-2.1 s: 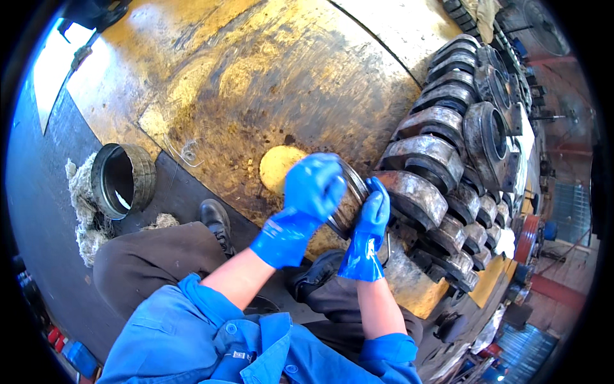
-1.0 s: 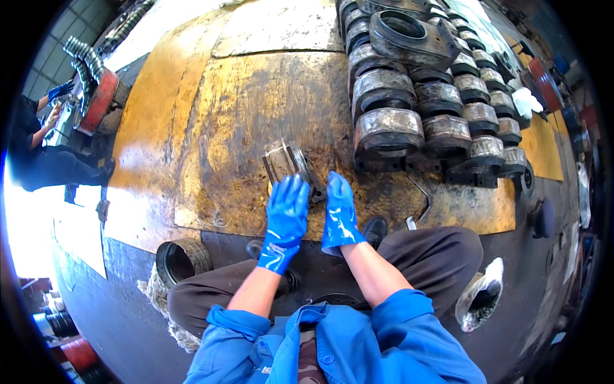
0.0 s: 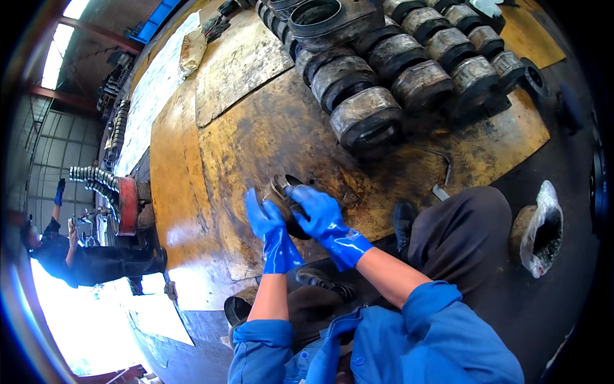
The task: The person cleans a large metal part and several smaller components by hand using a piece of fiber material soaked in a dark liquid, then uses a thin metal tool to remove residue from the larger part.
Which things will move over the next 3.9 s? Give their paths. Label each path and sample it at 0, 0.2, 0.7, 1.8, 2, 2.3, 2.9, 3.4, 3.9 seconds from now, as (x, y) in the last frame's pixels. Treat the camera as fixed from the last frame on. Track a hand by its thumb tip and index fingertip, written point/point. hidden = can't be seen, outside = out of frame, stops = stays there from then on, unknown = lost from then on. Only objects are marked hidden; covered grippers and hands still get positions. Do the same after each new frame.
small dark soaked fiber wad: (295, 203) (279, 196) (282, 173) (328, 202) (324, 176) (296, 181) (305, 187) (314, 189) (315, 178)
right hand: (296, 212)/(292, 190) (287, 197)/(279, 182) (284, 173)/(283, 172) (330, 206)/(325, 202) (324, 179)/(322, 173) (303, 182)/(300, 178) (308, 186)/(301, 182) (320, 197)/(315, 190) (318, 187)/(317, 171)

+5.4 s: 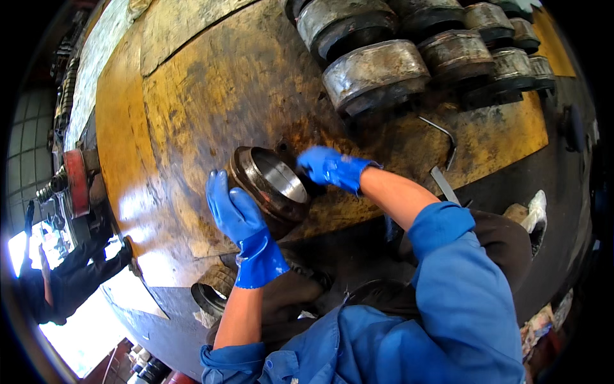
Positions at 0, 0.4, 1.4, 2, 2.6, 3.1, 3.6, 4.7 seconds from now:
small dark soaked fiber wad: (301, 170) (307, 181) (290, 142) (300, 118) (292, 142) (308, 152) (300, 165) hidden
right hand: (310, 175)/(304, 171) (312, 182)/(304, 175) (301, 148)/(300, 141) (312, 124)/(308, 120) (306, 144)/(302, 139) (321, 156)/(313, 150) (297, 174)/(293, 166) (282, 216)/(280, 209)

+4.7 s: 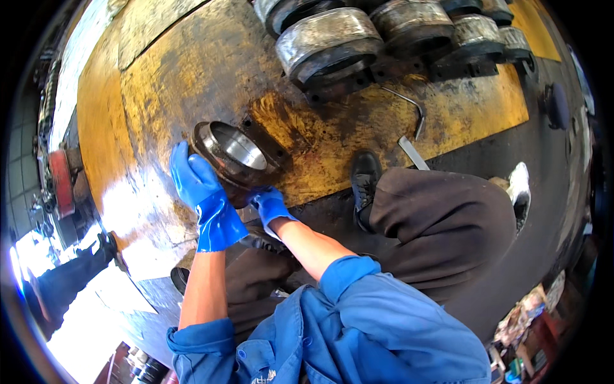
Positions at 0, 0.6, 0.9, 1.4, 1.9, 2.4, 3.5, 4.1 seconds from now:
small dark soaked fiber wad: hidden (269, 160) (263, 147) (275, 155) (257, 171) (253, 176) (256, 141) (261, 155)
right hand: (250, 193)/(248, 186) (269, 174)/(268, 164) (266, 153)/(267, 144) (276, 166)/(270, 158) (259, 181)/(261, 170) (260, 185)/(258, 167) (257, 152)/(252, 147) (261, 165)/(256, 154)

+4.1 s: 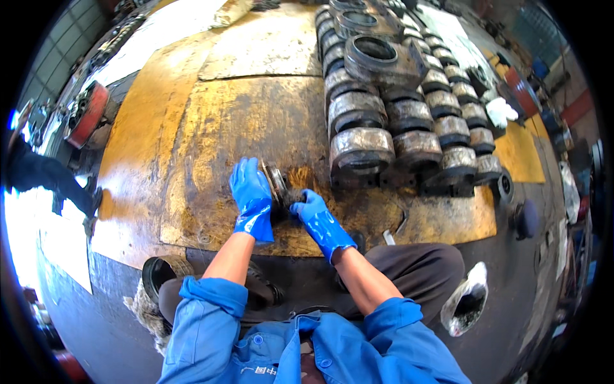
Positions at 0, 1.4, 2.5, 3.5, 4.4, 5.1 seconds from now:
small dark soaked fiber wad: (295, 200) hidden hidden hidden (373, 204) (373, 204)
gray-beige fiber rag: hidden (225, 306) (69, 293) (295, 170) (262, 179) (257, 166)
left hand: (256, 170)/(251, 159) (235, 303)/(215, 301) (62, 319)/(50, 293) (273, 191)/(262, 166) (166, 177)/(166, 160) (131, 189)/(138, 181)
right hand: (292, 206)/(291, 198) (296, 169)/(291, 159) (308, 168)/(303, 154) (288, 153)/(267, 152) (279, 185)/(274, 164) (249, 170)/(254, 178)

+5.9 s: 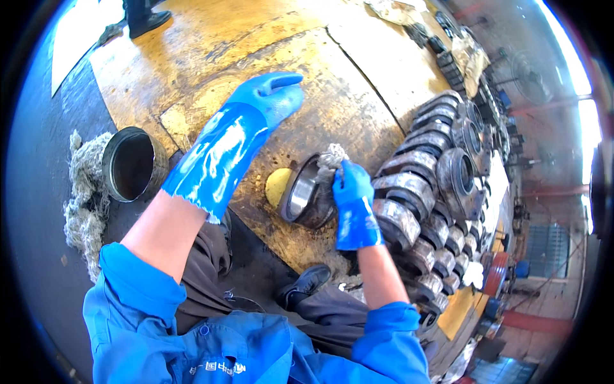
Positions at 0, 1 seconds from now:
gray-beige fiber rag: (332, 161) (312, 218)
left hand: (300, 94)/(299, 81) (318, 201)/(328, 207)
right hand: (338, 174)/(344, 163) (332, 228)/(341, 207)

